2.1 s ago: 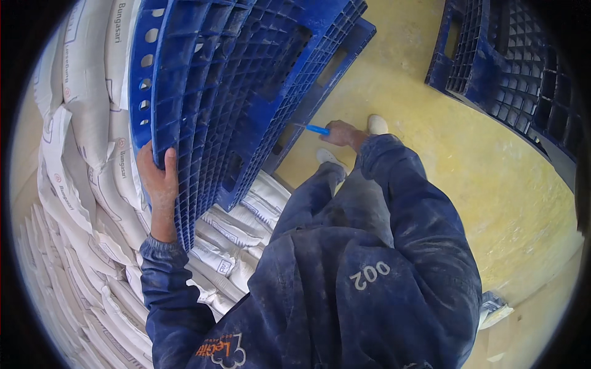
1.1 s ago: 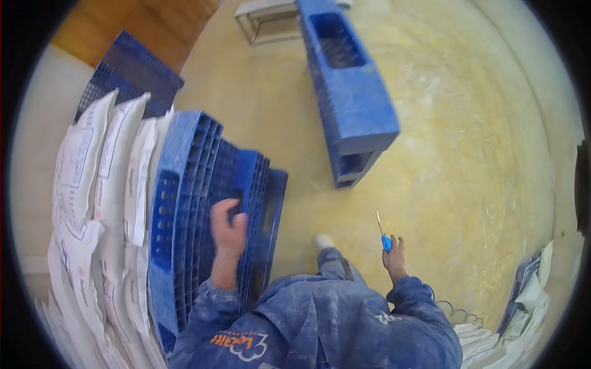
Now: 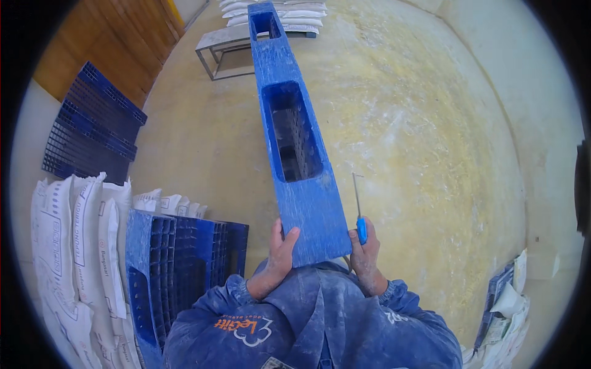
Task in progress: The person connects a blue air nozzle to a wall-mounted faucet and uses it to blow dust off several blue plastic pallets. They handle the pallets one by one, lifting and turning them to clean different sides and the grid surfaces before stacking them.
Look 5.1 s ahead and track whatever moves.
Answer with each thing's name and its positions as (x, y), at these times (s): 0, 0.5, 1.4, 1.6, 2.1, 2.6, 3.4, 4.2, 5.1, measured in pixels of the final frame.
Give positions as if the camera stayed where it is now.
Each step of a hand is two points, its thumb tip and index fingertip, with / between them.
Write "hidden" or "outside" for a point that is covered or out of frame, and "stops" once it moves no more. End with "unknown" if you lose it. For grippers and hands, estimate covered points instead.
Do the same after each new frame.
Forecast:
blue air blow gun with yellow trigger: (362, 229) (351, 156) (352, 78) (347, 83) (216, 146) outside (195, 352) outside (409, 354)
blue plastic pallet: (180, 272) (180, 272) (180, 272) (180, 272) (180, 272) (180, 272) (195, 323) outside outside
blue plastic pallet: (294, 134) (288, 102) (271, 78) (267, 80) (278, 82) stops
blue coiled air hose: hidden hidden hidden hidden (356, 186) (303, 326) (255, 345) (410, 346) (452, 334)
left hand: (296, 229)/(292, 216) (295, 176)/(292, 170) (269, 87)/(265, 90) (261, 95)/(251, 94) (310, 178)/(317, 171) (265, 345)/(274, 343) (230, 343)/(237, 344) (387, 356)/(391, 355) (433, 347)/(420, 354)
right hand: (351, 229)/(362, 216) (348, 156)/(346, 154) (352, 79)/(357, 91) (351, 84)/(353, 97) (217, 158)/(232, 175) (170, 196)/(181, 202) (201, 209)/(202, 216) (345, 285)/(336, 304) (425, 356)/(416, 356)

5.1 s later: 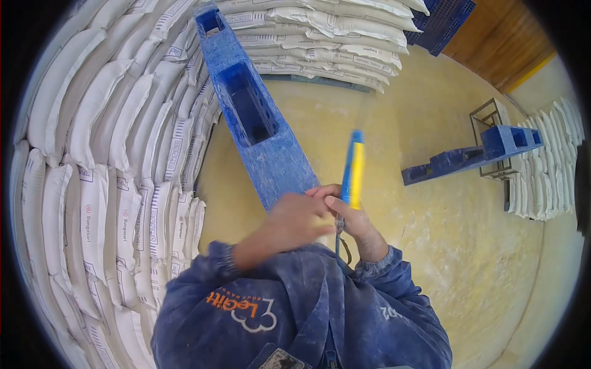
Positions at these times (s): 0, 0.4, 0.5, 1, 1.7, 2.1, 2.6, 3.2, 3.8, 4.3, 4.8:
blue air blow gun with yellow trigger: (354, 166) (375, 159) (376, 163) (329, 169) (268, 193) hidden hidden hidden (272, 177) (297, 106) (279, 99)
blue plastic pallet: (248, 111) (264, 111) (263, 111) (251, 116) (211, 147) (214, 148) (210, 145) stops
blue coiled air hose: (338, 249) (372, 241) (371, 242) (343, 243) (294, 256) (259, 281) (226, 303) (202, 318) (241, 248) (296, 198) (289, 200)
left hand: (324, 219)/(315, 202) (284, 186)/(266, 176) (285, 193)/(269, 185) (289, 218)/(265, 197) (167, 245)/(165, 228) (158, 244)/(160, 232) (236, 309)/(231, 311) (259, 300)/(254, 303) (280, 207)/(279, 209) (346, 134)/(346, 146) (343, 130)/(339, 138)
right hand: (330, 197)/(319, 193) (368, 185)/(366, 188) (372, 187)/(368, 189) (329, 188)/(321, 190) (271, 217)/(275, 220) (353, 274)/(356, 280) (363, 261)/(361, 269) (379, 247)/(381, 256) (309, 149)/(315, 153) (301, 114)/(302, 119) (285, 108)/(292, 114)

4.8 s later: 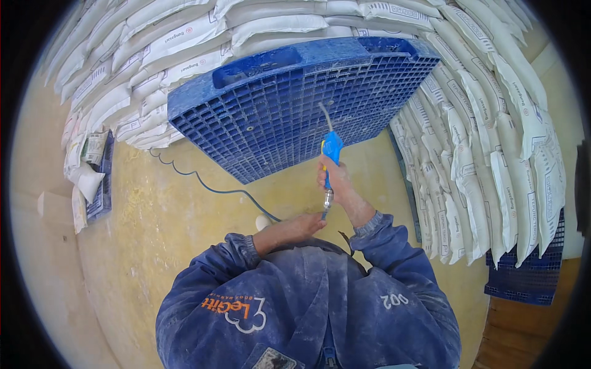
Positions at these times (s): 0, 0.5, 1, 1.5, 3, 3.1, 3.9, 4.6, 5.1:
blue air blow gun with yellow trigger: (331, 148) (304, 136) (264, 147) (351, 99) (431, 91) (406, 85) (412, 107) (400, 121) (367, 131)
blue coiled air hose: (235, 192) (266, 199) (237, 202) (279, 176) (385, 118) (385, 127) (373, 128) (370, 139) (362, 153)
left hand: (326, 224)/(320, 223) (255, 210)/(251, 213) (283, 206)/(276, 212) (270, 179)/(264, 188) (370, 138)/(352, 147) (370, 139)/(352, 148) (363, 145)/(350, 152) (364, 150)/(350, 157) (359, 158)/(348, 164)
right hand: (324, 156)/(323, 166) (301, 148)/(309, 158) (267, 147)/(277, 156) (341, 112)/(345, 125) (420, 91)/(417, 103) (410, 89)/(408, 101) (402, 107)/(399, 117) (391, 121)/(389, 132) (370, 131)/(370, 141)

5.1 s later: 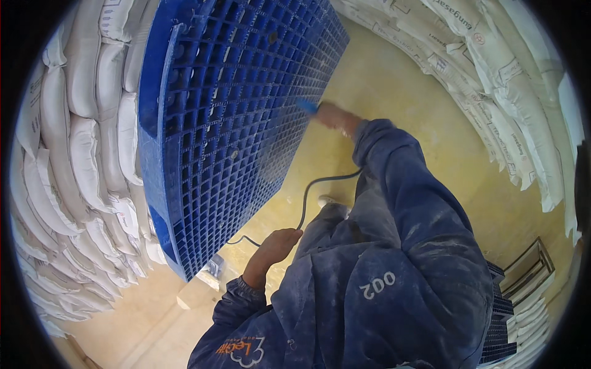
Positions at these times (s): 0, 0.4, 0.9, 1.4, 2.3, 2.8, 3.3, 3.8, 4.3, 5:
blue air blow gun with yellow trigger: (308, 107) (350, 45) (322, 52) (294, 71) (225, 186) (231, 270) (257, 240) (265, 223) (272, 219) (293, 193)
blue coiled air hose: (312, 183) (307, 165) (321, 168) (319, 178) (258, 255) (268, 272) (269, 273) (272, 271) (276, 268) (285, 253)
left hand: (298, 232)/(295, 239) (299, 224)/(295, 234) (312, 227)/(302, 237) (325, 228)/(316, 237) (273, 258)/(277, 261) (282, 267)/(282, 267) (279, 278)/(279, 278) (279, 285)/(279, 285) (274, 289)/(273, 289) (279, 281)/(277, 282)
right hand: (311, 108)/(324, 113) (330, 60)/(338, 70) (324, 60)/(338, 72) (297, 97)/(307, 98) (229, 215)/(242, 206) (234, 269)/(244, 261) (256, 250)/(265, 251) (265, 233)/(273, 233) (273, 220)/(281, 219) (293, 202)/(299, 202)

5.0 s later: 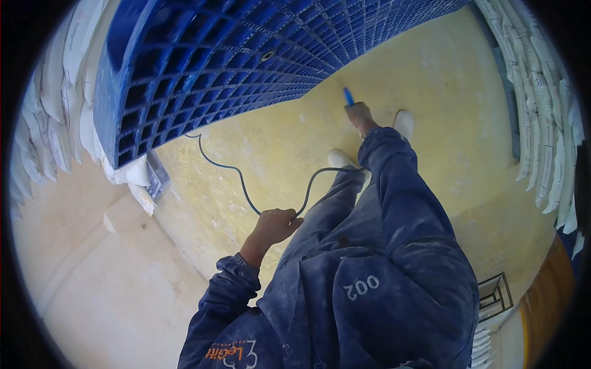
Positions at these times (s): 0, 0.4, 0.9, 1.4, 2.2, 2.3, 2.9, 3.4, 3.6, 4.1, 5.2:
blue air blow gun with yellow trigger: (349, 97) (361, 86) (416, 70) (458, 42) (451, 30) (476, 23) (481, 44) (479, 33) (476, 21) outside (458, 161)
blue coiled air hose: (314, 175) (322, 164) (390, 141) (446, 112) (465, 111) (467, 98) (462, 95) (450, 73) (452, 73) (474, 82) (271, 223)
left hand: (300, 221)/(289, 223) (312, 210)/(298, 212) (375, 183)/(355, 186) (442, 165)/(421, 168) (453, 154)/(431, 157) (456, 151)/(433, 154) (458, 138)/(435, 143) (453, 136)/(431, 141) (456, 134)/(431, 142) (447, 143)/(421, 147) (275, 229)/(272, 220)
right hand: (345, 108)/(349, 113) (353, 98)/(358, 103) (415, 76)/(416, 83) (452, 50)/(451, 59) (454, 35)/(454, 40) (467, 29)/(466, 36) (475, 44)/(475, 55) (466, 27)/(464, 36) (470, 21)/(465, 28) (490, 3)/(484, 7) (385, 200)/(395, 192)

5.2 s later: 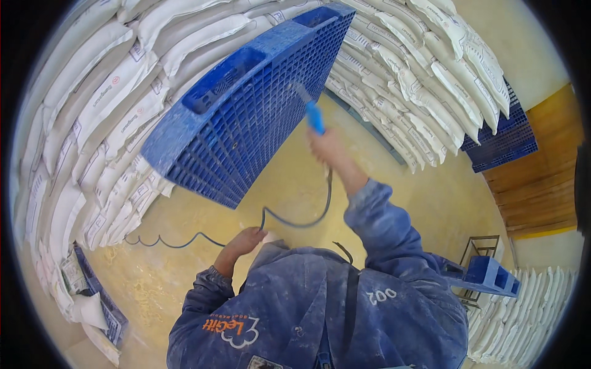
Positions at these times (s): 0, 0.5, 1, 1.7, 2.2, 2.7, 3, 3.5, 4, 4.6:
blue air blow gun with yellow trigger: (315, 117) (277, 217) (209, 177) (160, 137) (178, 119) (231, 80) (294, 30) (341, 15) (338, 20) (344, 14)
blue coiled air hose: (266, 210) (266, 282) (206, 302) (184, 326) (198, 312) (261, 210) (269, 164) (305, 107) (344, 85) (344, 78)
left hand: (266, 232)/(260, 239) (258, 304)/(249, 307) (207, 324)/(207, 322) (170, 337)/(171, 332) (179, 321)/(182, 314) (237, 235)/(234, 237) (236, 188)/(234, 195) (260, 134)/(256, 142) (320, 99)/(308, 108) (328, 95)/(319, 104)
right hand: (306, 137)/(310, 145) (284, 221)/(291, 226) (212, 203)/(232, 200) (172, 160)/(186, 165) (193, 134)/(200, 138) (244, 90)/(252, 90) (292, 47)/(303, 46) (337, 26)/(349, 29) (347, 30)/(351, 35) (344, 25)/(348, 28)

